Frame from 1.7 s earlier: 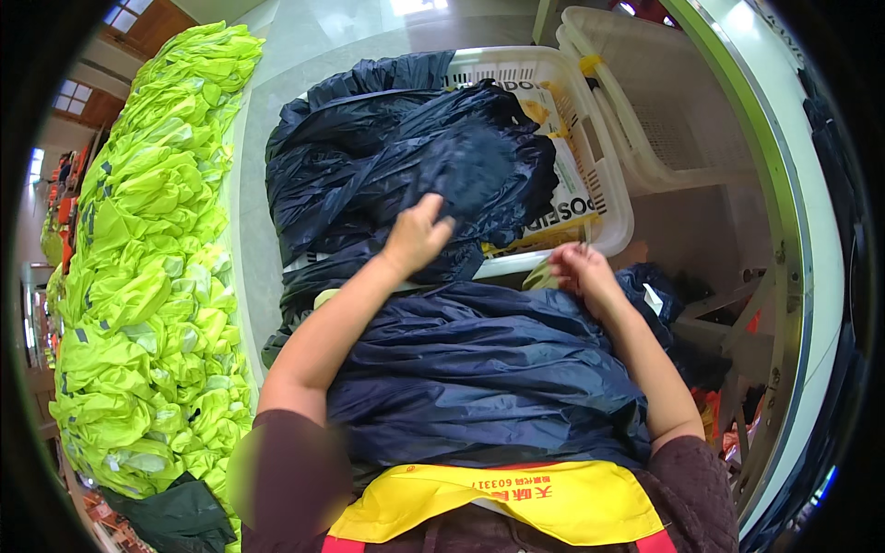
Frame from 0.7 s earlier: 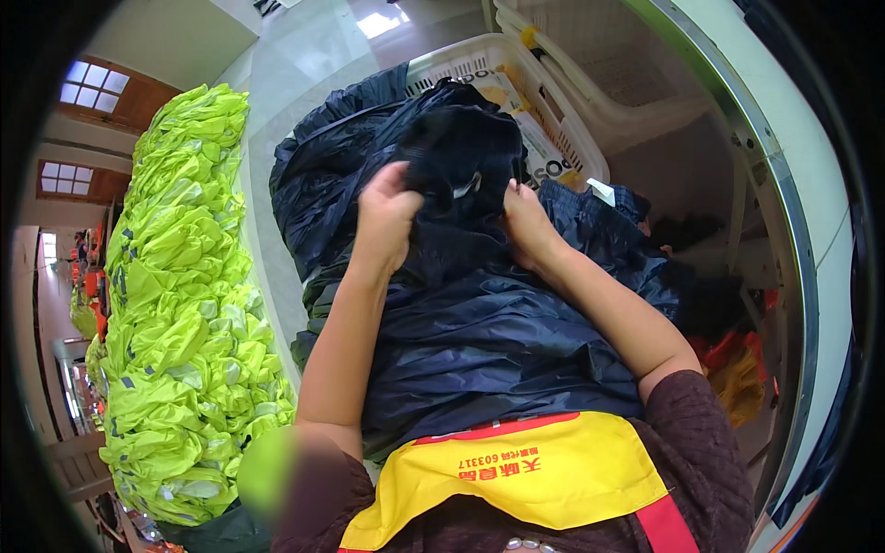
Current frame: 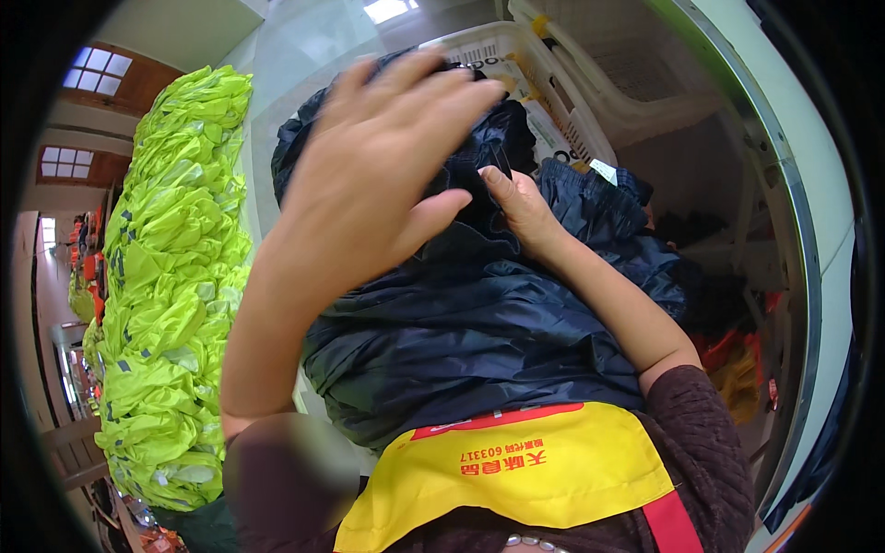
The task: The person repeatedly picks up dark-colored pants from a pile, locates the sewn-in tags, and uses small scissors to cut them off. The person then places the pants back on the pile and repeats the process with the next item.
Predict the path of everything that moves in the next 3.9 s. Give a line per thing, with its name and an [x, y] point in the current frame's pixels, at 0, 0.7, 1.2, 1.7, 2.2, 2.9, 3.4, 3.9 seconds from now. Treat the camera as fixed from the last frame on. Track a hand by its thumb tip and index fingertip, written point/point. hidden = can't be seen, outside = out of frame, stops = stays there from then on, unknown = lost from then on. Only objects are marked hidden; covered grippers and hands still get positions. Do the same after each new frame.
small metal thread snips: hidden [487, 186] [492, 155] [462, 110] [455, 121] [455, 136] [469, 167] [474, 157]
dark navy pants: [463, 235] [438, 245] [422, 265] [415, 261] [415, 275] [433, 281] stops
left hand: [448, 183]/[490, 85] [417, 195]/[429, 162] [413, 251]/[422, 240] [433, 235]/[426, 243] [447, 218]/[443, 237] [435, 241]/[433, 219] [428, 216]/[425, 218] [446, 221]/[436, 219]
right hand: [485, 166]/[468, 189] [469, 228]/[461, 215] [462, 176]/[464, 184] [428, 145]/[435, 155] [421, 157]/[430, 166] [429, 165]/[427, 177] [432, 214]/[412, 184] [417, 178]/[408, 178]

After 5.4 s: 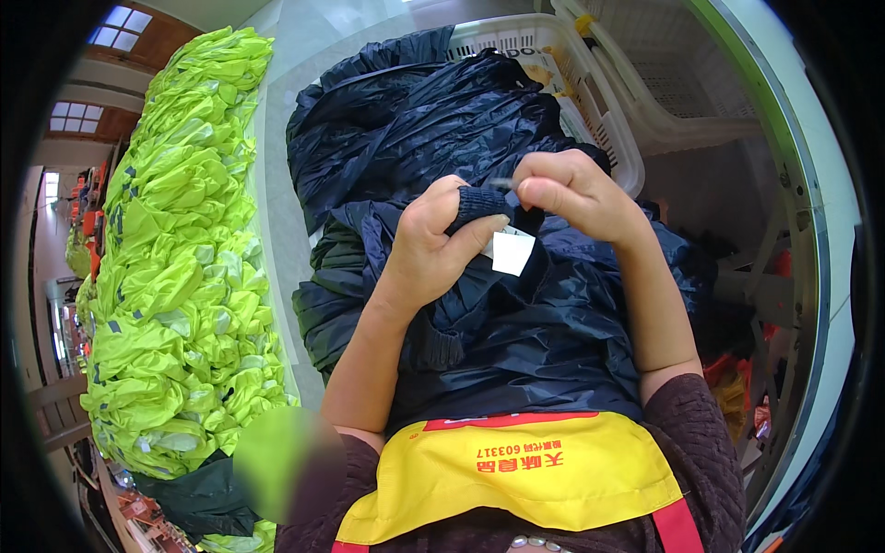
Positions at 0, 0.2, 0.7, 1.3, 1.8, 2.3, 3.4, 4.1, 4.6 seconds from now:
small metal thread snips: [509, 184] [541, 173] [535, 181] [522, 189] [503, 200] [496, 201] [509, 188] [497, 196] [512, 143]
left hand: [498, 226]/[496, 209] [500, 230]/[498, 216] [500, 227]/[499, 212] [494, 223]/[495, 211] [499, 230]/[500, 215] [502, 236]/[501, 224] [490, 237]/[490, 224] [498, 235]/[500, 218] [494, 248]/[493, 230]
right hand: [520, 189]/[517, 198] [507, 200]/[498, 181] [482, 187]/[489, 179] [528, 207]/[521, 188] [512, 213]/[510, 196] [504, 209]/[507, 204] [516, 199]/[527, 196] [504, 206]/[524, 202] [500, 174]/[489, 156]

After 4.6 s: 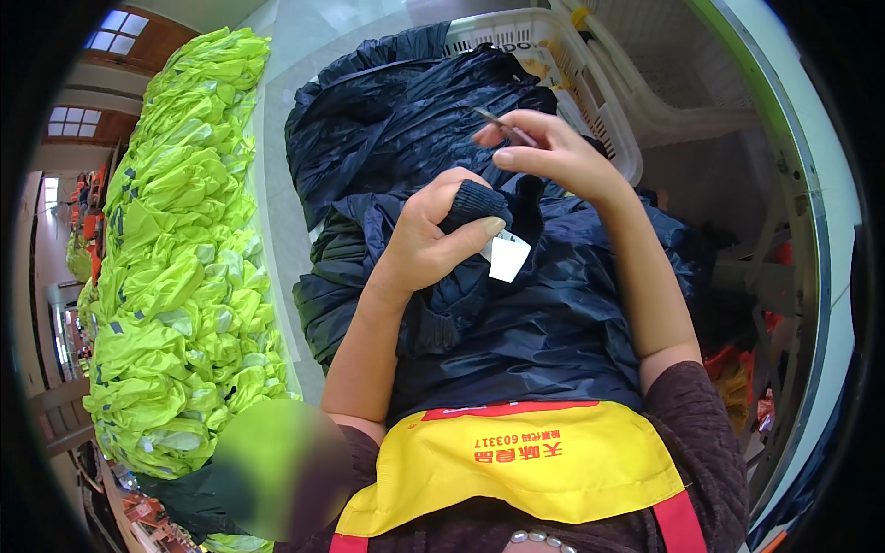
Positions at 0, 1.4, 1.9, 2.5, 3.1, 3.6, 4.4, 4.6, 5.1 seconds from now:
small metal thread snips: [510, 131] [489, 189] [489, 169] [542, 161] [548, 164] [453, 261] [541, 156] [557, 185] [582, 149]
dark navy pants: [467, 270] [439, 277] [409, 218] [379, 250] [408, 265] [389, 278] [469, 196] [482, 197] [498, 196]
left hand: [494, 234]/[493, 216] [474, 211]/[434, 124] [353, 122]/[369, 92] [275, 337]/[268, 297] [339, 358]/[337, 332] [355, 324]/[340, 308] [441, 178]/[431, 129] [475, 154]/[468, 123] [473, 164]/[489, 161]
right hand: [499, 162]/[488, 145] [448, 232]/[432, 219] [499, 197]/[488, 158] [549, 177]/[532, 153] [551, 183]/[534, 159] [458, 247]/[434, 234] [511, 195]/[529, 192] [531, 225]/[522, 188] [546, 150]/[548, 149]

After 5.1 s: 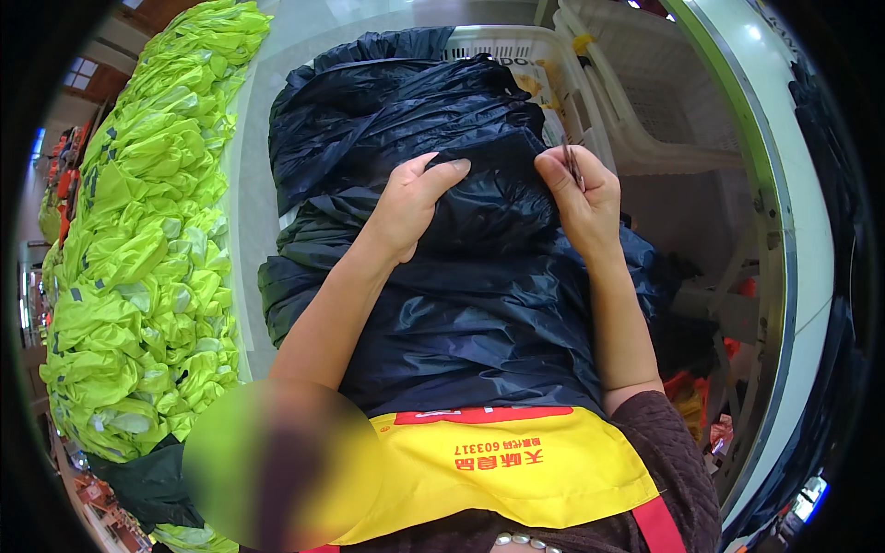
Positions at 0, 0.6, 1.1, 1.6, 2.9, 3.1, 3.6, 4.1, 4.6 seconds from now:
small metal thread snips: [573, 166] [604, 170] [672, 165] [688, 186] [541, 195] [546, 194] [521, 229] hidden hidden
dark navy pants: [484, 200] [502, 206] [486, 198] [483, 220] [493, 247] [493, 248] [482, 247] [489, 247] [450, 242]
left hand: [464, 166]/[478, 166] [487, 229]/[464, 138] [364, 190]/[364, 202] [336, 198]/[370, 204] [480, 235]/[489, 213] [493, 233]/[497, 217] [477, 214]/[485, 210] [484, 238]/[486, 237] [512, 354]/[509, 350]
right hand: [538, 162]/[538, 162] [550, 192]/[557, 160] [629, 179]/[634, 143] [669, 195]/[668, 171] [508, 217]/[507, 221] [508, 213]/[504, 215] [529, 238]/[532, 227] [548, 233]/[532, 233] [500, 144]/[501, 140]

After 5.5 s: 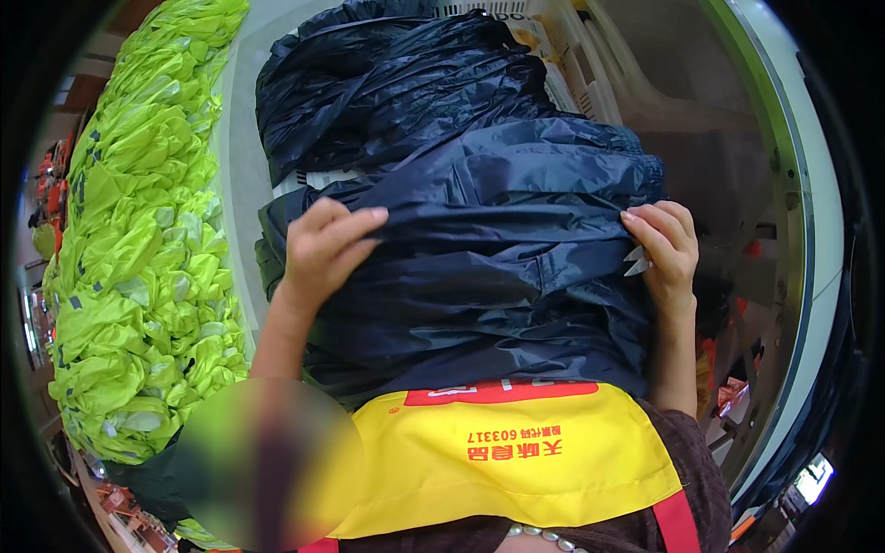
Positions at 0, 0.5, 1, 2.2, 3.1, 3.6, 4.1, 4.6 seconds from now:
small metal thread snips: [639, 260] [578, 142] [541, 221] [497, 171] [490, 178] [485, 179] hidden hidden
dark navy pants: [498, 207] [490, 229] [461, 230] [425, 198] stops
dark navy pants: hidden hidden hidden hidden hidden [410, 49] [423, 115] [486, 42]
white plastic laundry basket: [564, 76] [564, 76] [564, 76] [537, 72] [569, 94] stops
left hand: [372, 236]/[376, 212] [405, 264]/[425, 260] [387, 201]/[382, 185] [281, 197]/[280, 189] [457, 123]/[460, 91] [370, 66]/[357, 60] [414, 241]/[415, 236] [356, 157]/[346, 149]
right hand: [631, 233]/[626, 214] [567, 160]/[565, 139] [540, 242]/[534, 237] [496, 176]/[500, 177] [492, 185]/[498, 188] [486, 185]/[490, 188] [502, 90]/[485, 106] [548, 51]/[545, 33]

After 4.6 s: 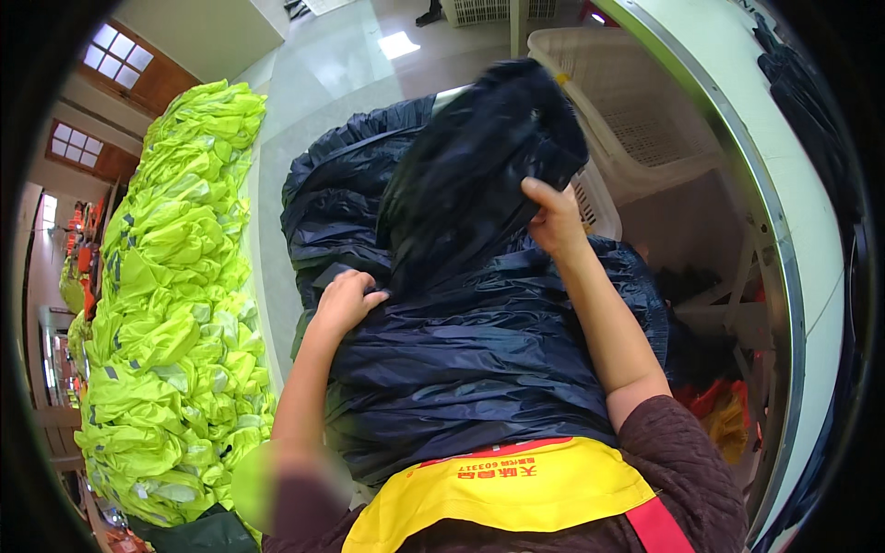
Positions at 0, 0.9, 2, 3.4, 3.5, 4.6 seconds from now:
small metal thread snips: hidden hidden [473, 212] [476, 259] [480, 271] [455, 274]
dark navy pants: [477, 180] [409, 266] [442, 308] [438, 310] [438, 307] [425, 303]
left hand: [380, 290]/[371, 281] [357, 256]/[341, 261] [453, 334]/[451, 339] [464, 306]/[456, 283] [464, 304]/[456, 284] [445, 302]/[444, 290]
right hand: [528, 184]/[525, 164] [470, 264]/[469, 228] [454, 254]/[448, 242] [430, 278]/[423, 271] [433, 275]/[426, 266] [459, 283]/[475, 284]

